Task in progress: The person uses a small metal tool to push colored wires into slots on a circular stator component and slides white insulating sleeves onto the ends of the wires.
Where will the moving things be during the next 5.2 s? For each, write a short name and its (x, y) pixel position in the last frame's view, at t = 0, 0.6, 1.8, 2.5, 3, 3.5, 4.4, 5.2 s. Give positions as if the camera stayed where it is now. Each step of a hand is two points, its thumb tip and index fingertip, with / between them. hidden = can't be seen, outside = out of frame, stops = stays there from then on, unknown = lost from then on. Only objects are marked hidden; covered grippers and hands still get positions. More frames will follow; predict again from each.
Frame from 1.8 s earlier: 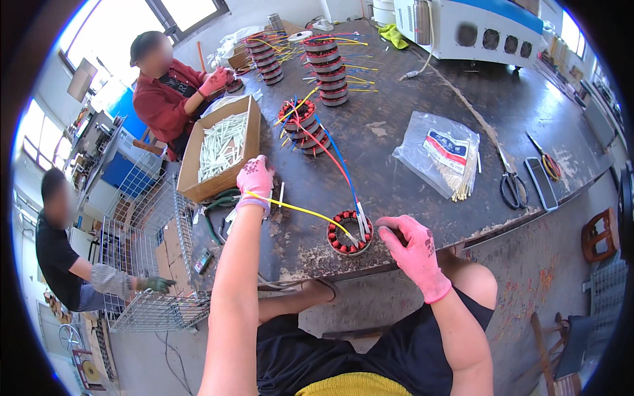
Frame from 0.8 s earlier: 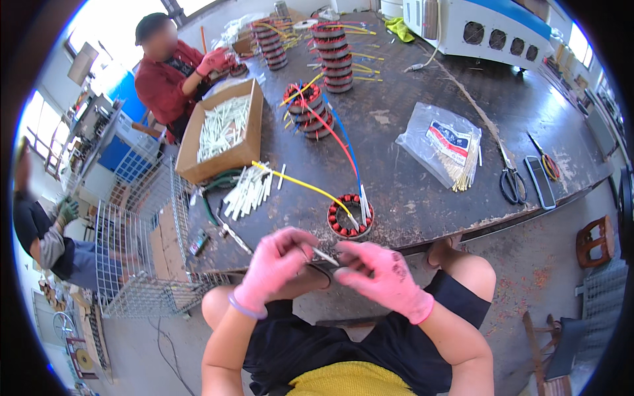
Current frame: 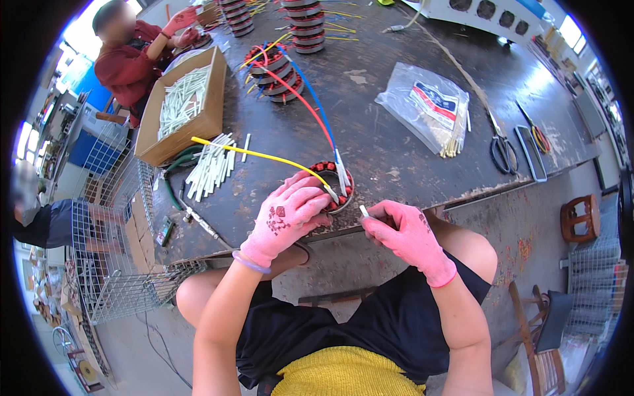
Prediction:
circular stator with red coils and colored wires: (328, 187) (330, 186) (328, 187) (327, 189) (332, 202) (323, 204) (332, 201) (339, 202)
white insulating sleeve: (365, 213) (359, 219) (339, 224) (337, 218) (353, 241) (337, 276) hidden hidden
left hand: (325, 223)/(328, 199) (328, 220)/(326, 198) (327, 217)/(331, 199) (320, 220)/(327, 198) (325, 232)/(332, 211) (333, 286)/(335, 259) (325, 172)/(324, 162) (344, 176)/(344, 172)
right hand: (366, 223)/(366, 224) (362, 229)/(361, 232) (337, 223)/(341, 228) (339, 227)/(341, 227) (346, 225)/(337, 241) (342, 282)/(335, 297) (358, 216)/(349, 245) (352, 242)/(369, 242)

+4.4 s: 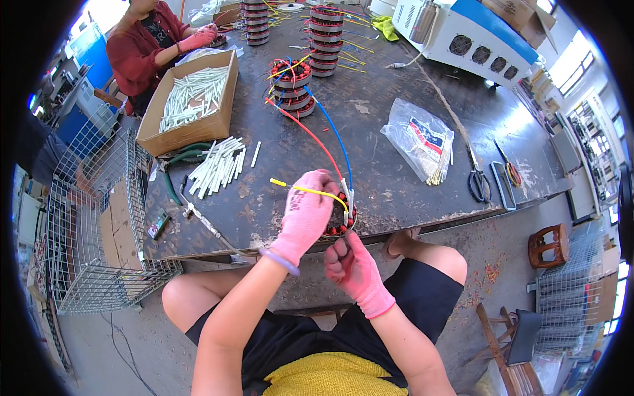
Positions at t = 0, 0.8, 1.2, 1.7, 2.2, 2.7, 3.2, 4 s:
white insulating sleeve: hidden hidden hidden hidden hidden (347, 257) (341, 240) (332, 219)
left hand: (331, 187)/(330, 178) (346, 193)/(345, 189) (339, 198)/(341, 190) (341, 194)/(342, 189) (331, 279)/(336, 272) (327, 243)/(337, 219) (330, 246)/(337, 226) (340, 228)/(313, 189)
right hand: (354, 229)/(345, 254) (345, 252)/(360, 254) (352, 239)/(344, 258) (346, 250)/(353, 249) (332, 288)/(326, 294) (350, 264)/(341, 279) (340, 249)/(339, 256) (344, 236)/(343, 189)

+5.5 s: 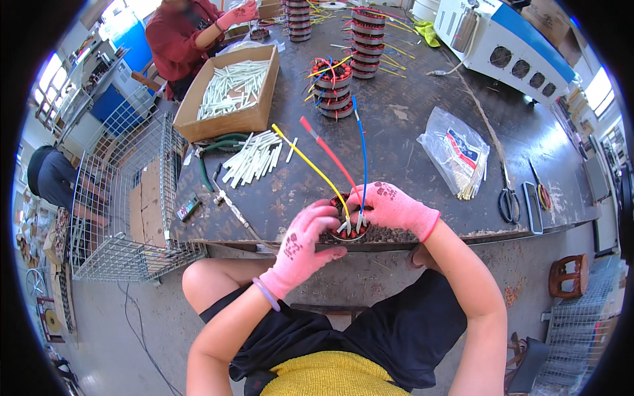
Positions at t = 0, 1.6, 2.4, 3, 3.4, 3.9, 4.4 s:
left hand: (343, 252)/(338, 223) (338, 245)/(343, 230) (313, 222)/(335, 202) (324, 236)/(326, 235) (323, 238)/(337, 230) (322, 230)/(333, 223) (328, 233)/(337, 226)
right hand: (356, 218)/(350, 215) (373, 228)/(362, 215) (358, 233)/(356, 223) (354, 245)/(351, 231) (352, 248)/(352, 226) (339, 239)/(345, 225) (357, 233)/(354, 219)

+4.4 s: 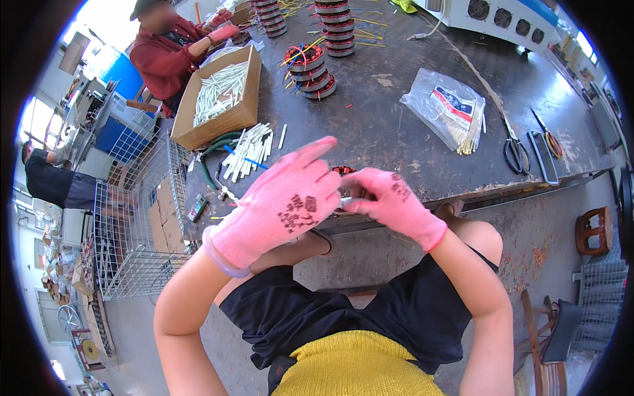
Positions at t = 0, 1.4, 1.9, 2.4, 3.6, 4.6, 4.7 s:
white cable tie: hidden hidden hidden hidden (428, 205) (357, 201) (355, 198)
white cable tie: hidden hidden hidden hidden (433, 212) (367, 239) (366, 237)
left hand: (318, 203)/(325, 194) (332, 211)/(338, 197) (339, 213)/(346, 199) (343, 212)/(350, 199) (341, 214)/(348, 199) (349, 209)/(345, 172) (350, 209)/(345, 172)
right hand: (352, 200)/(348, 188) (379, 198)/(378, 185) (472, 158)/(473, 150) (465, 188)/(475, 165) (453, 245)/(456, 248) (366, 238)/(364, 228) (365, 234)/(363, 225)

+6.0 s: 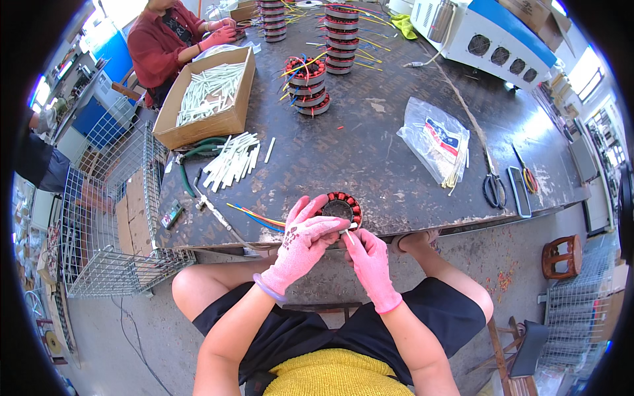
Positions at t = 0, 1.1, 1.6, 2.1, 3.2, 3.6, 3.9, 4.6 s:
white cable tie: (348, 233) (344, 229) (342, 224) (334, 204) (357, 207) (362, 207) stops
white cable tie: hidden (353, 242) (358, 227) hidden (367, 264) (359, 263) (356, 263) (344, 223)
right hand: (346, 234)/(342, 244) (351, 235)/(350, 220) (349, 225)/(344, 223) (359, 196)/(353, 186) (381, 305)/(381, 303) (368, 310)/(370, 305) (364, 311)/(366, 306) (352, 255)/(347, 244)

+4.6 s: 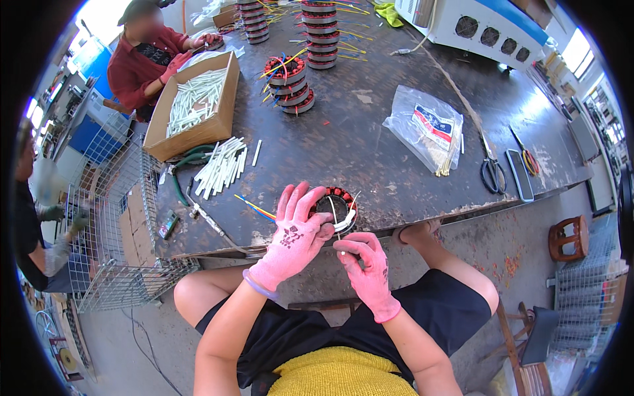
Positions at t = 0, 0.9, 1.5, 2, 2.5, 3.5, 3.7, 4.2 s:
white cable tie: (354, 202) (359, 202) (360, 201) (362, 201) (360, 200) (351, 195) (343, 190) (321, 183)
white cable tie: (335, 221) (343, 236) (343, 239) (343, 236) (341, 227) (345, 227) (341, 227) (332, 199)
left hand: (328, 231)/(328, 216) (331, 236)/(341, 224) (333, 236)/(340, 226) (333, 235)/(341, 225) (332, 233)/(342, 220) (335, 229)/(342, 214) (334, 232)/(342, 208) (335, 237)/(338, 226)
right hand: (345, 253)/(339, 242) (345, 244)/(339, 250) (347, 248)/(340, 252) (345, 245)/(340, 251) (342, 227)/(338, 242) (356, 231)/(351, 217) (346, 229)/(342, 224) (334, 200)/(331, 198)

